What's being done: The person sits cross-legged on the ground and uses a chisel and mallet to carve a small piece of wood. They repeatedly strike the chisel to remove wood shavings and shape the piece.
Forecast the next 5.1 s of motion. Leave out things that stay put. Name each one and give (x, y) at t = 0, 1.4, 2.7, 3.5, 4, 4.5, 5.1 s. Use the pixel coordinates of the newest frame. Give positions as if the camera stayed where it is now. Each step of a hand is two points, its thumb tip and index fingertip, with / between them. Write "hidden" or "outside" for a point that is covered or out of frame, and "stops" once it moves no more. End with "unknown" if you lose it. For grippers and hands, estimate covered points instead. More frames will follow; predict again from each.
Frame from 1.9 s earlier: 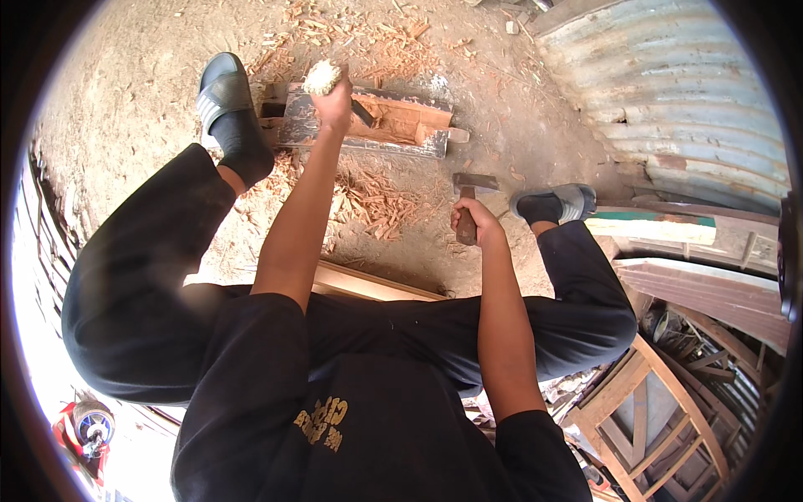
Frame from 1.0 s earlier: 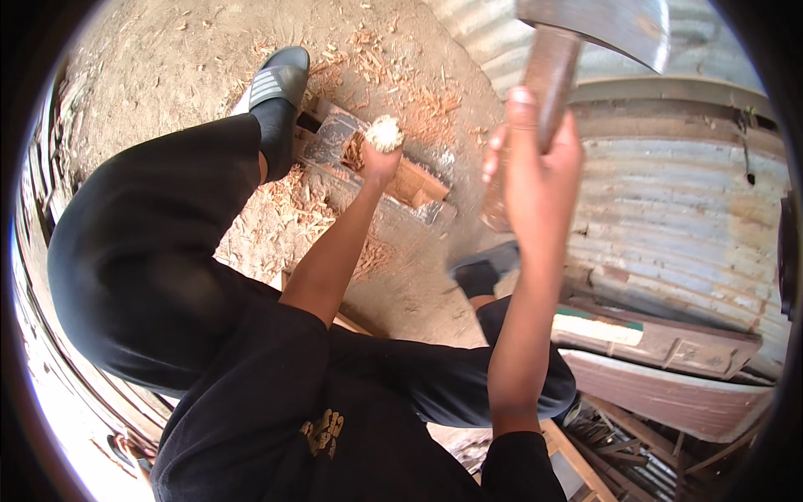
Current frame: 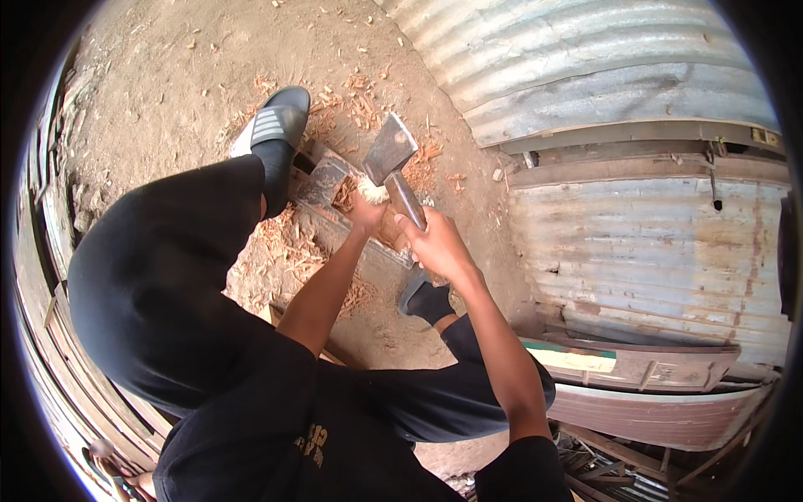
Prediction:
chisel with frayed wooden handle: (371, 196) (362, 188) (389, 184) (386, 187) (392, 188) (408, 199) (407, 243)
hatchet with wooden handle: (401, 188) (423, 202) (598, 326) (596, 325) (595, 326) (596, 326) (583, 319)
left hand: (396, 194)/(388, 180) (385, 189)/(374, 175) (409, 165)/(407, 172) (412, 174)/(410, 178) (415, 181)/(410, 183) (435, 210)/(425, 197) (428, 263)/(429, 251)
right hand: (406, 219)/(417, 222) (427, 235)/(437, 251) (598, 336)/(580, 334) (597, 336)/(579, 333) (596, 337)/(577, 334) (599, 338)/(579, 334) (588, 336)/(568, 338)

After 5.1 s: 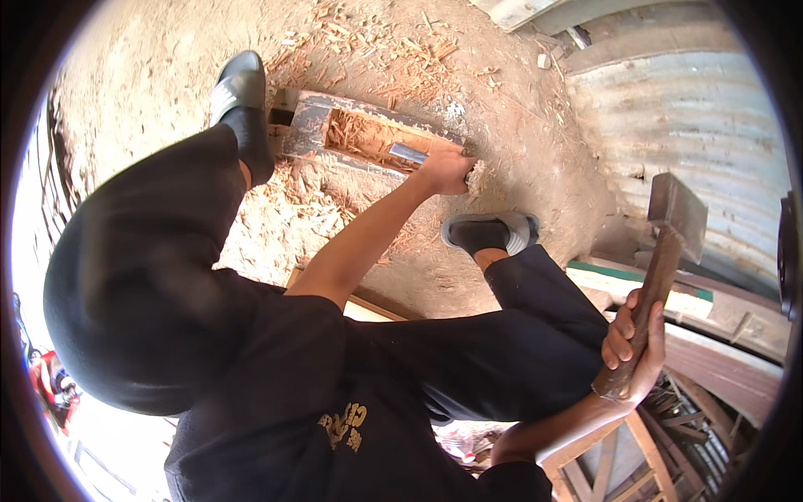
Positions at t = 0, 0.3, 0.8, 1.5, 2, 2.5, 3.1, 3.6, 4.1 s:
hatchet with wooden handle: (660, 270) (646, 271) (638, 286) (495, 216) (485, 215) (483, 217) (480, 217) (489, 222) (529, 237)
right hand: (665, 301)/(636, 298) (652, 297)/(626, 301) (641, 307)/(619, 313) (490, 214)/(480, 229) (478, 216)/(469, 228) (477, 217)/(470, 231) (471, 218)/(465, 230) (480, 216)/(475, 225) (508, 220)/(501, 225)

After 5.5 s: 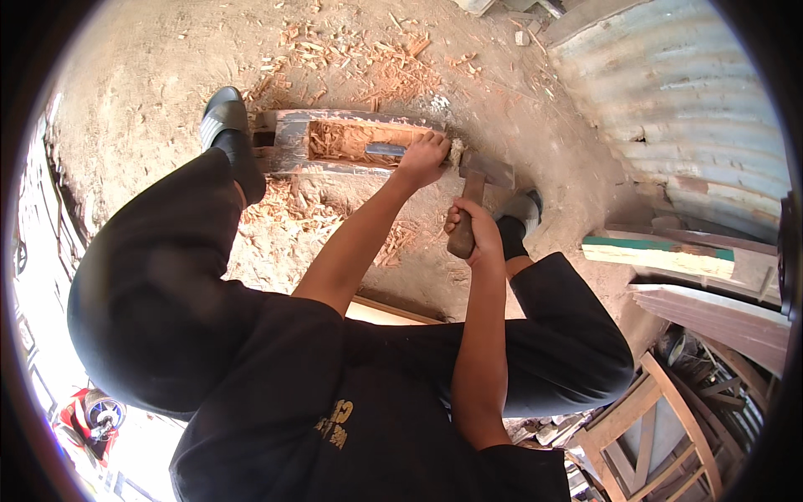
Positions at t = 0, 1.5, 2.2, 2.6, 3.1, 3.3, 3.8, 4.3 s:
chisel with frayed wooden handle: (414, 152) (350, 133) (351, 132) (337, 127) (273, 141) (245, 133) (275, 156) (321, 123)
hatchet with wooden handle: (473, 195) (435, 216) (433, 216) (434, 213) (425, 206) (423, 200) (419, 230) (428, 231)
left hand: (445, 163)/(444, 145) (376, 145)/(348, 135) (371, 146)/(346, 135) (353, 130)/(336, 125) (301, 102)/(288, 117) (257, 88)/(256, 97) (311, 102)/(300, 122) (365, 99)/(356, 97)
right hand: (454, 201)/(453, 204) (419, 226)/(416, 232) (417, 225)/(416, 232) (416, 221)/(414, 225) (402, 208)/(400, 209) (402, 200)/(396, 204) (397, 220)/(393, 223) (409, 230)/(411, 240)

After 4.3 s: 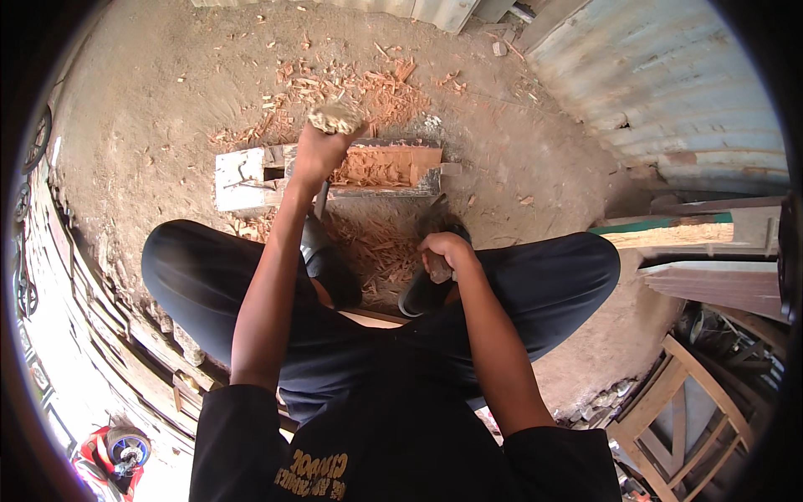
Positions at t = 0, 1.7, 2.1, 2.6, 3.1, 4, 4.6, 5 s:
chisel with frayed wooden handle: (329, 151) (403, 103) (405, 118) (402, 118) (405, 127) (405, 124) (407, 123) (429, 132)
hatchet with wooden handle: (437, 243) (441, 241) (442, 232) (441, 230) (440, 229) (443, 230) (443, 235) (470, 222)
left hand: (366, 126)/(357, 124) (430, 100)/(415, 96) (427, 111)/(417, 108) (426, 110)/(415, 110) (421, 120)/(419, 125) (416, 114)/(414, 122) (432, 121)/(424, 116) (460, 129)/(452, 119)
right hand: (419, 245)/(422, 254) (423, 247)/(427, 254) (421, 236)/(428, 243) (420, 235)/(426, 242) (420, 234)/(427, 240) (421, 234)/(428, 241) (426, 238)/(433, 247) (461, 226)/(461, 237)

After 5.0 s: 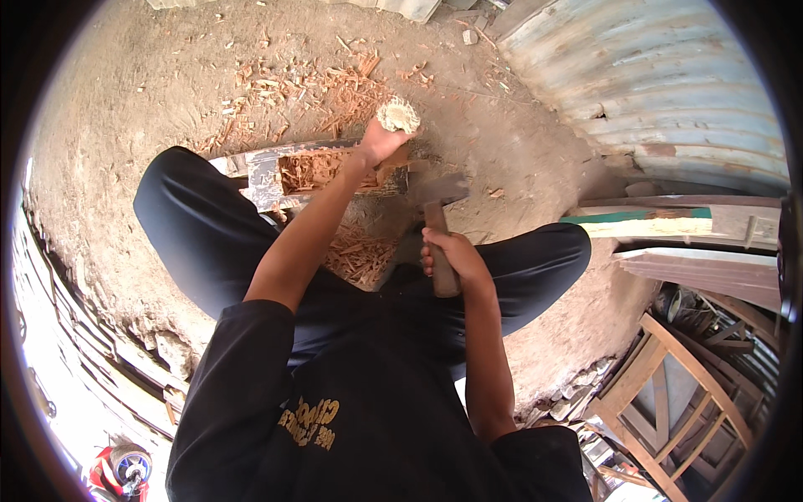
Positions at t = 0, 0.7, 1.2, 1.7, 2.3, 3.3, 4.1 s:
chisel with frayed wooden handle: (390, 132) (382, 132) (362, 120) (364, 122) (363, 115) stops
hatchet with wooden handle: (435, 226) (453, 231) (451, 225) (453, 191) (397, 115) (387, 102) (431, 102)
left hand: (422, 128)/(414, 116) (414, 124)/(401, 125) (389, 103)/(370, 97) (382, 116)/(374, 113) (386, 108)/(378, 102) stops
right hand: (426, 231)/(427, 241) (445, 233)/(442, 243) (444, 233)/(441, 244) (439, 203)/(441, 212) (390, 137)/(403, 138) (393, 141)/(402, 143) (424, 137)/(430, 144)

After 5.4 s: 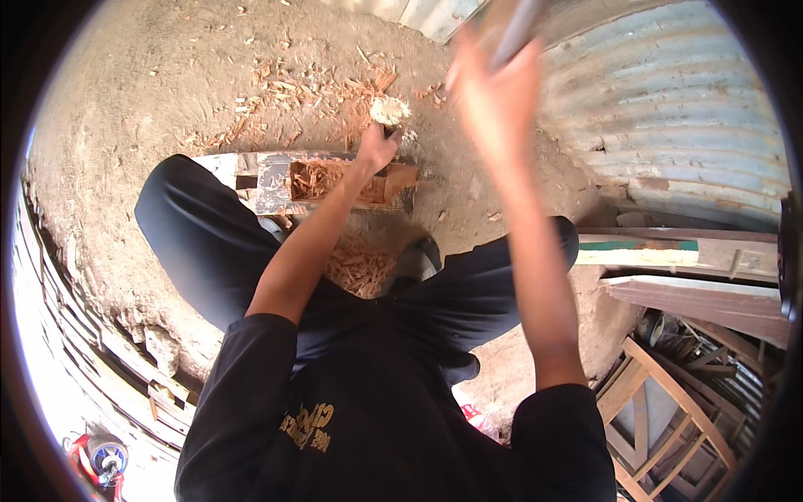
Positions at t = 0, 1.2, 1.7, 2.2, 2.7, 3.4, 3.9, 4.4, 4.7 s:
chisel with frayed wooden handle: (386, 128) (386, 125) (387, 128) (384, 126) (371, 143) (348, 144) (362, 143) (365, 139) (371, 138)
hatchet with wooden handle: (516, 31) (436, 60) (412, 115) (521, 16) (460, 167) (452, 179) (449, 178) (552, 101) (458, 103)
left hand: (399, 131)/(390, 132) (404, 125)/(392, 136) (407, 125)/(400, 127) (405, 123)/(395, 141) (393, 135)/(384, 130) (362, 124)/(357, 135) (383, 131)/(374, 124) (385, 128)/(381, 133) (385, 131)/(383, 131)
right hand: (456, 53)/(472, 62) (439, 86)/(449, 97) (424, 143)/(432, 145) (483, 12)/(483, 21) (456, 191)/(455, 200) (443, 199)/(442, 209) (442, 199)/(441, 209) (544, 121)/(522, 128) (436, 152)/(447, 152)

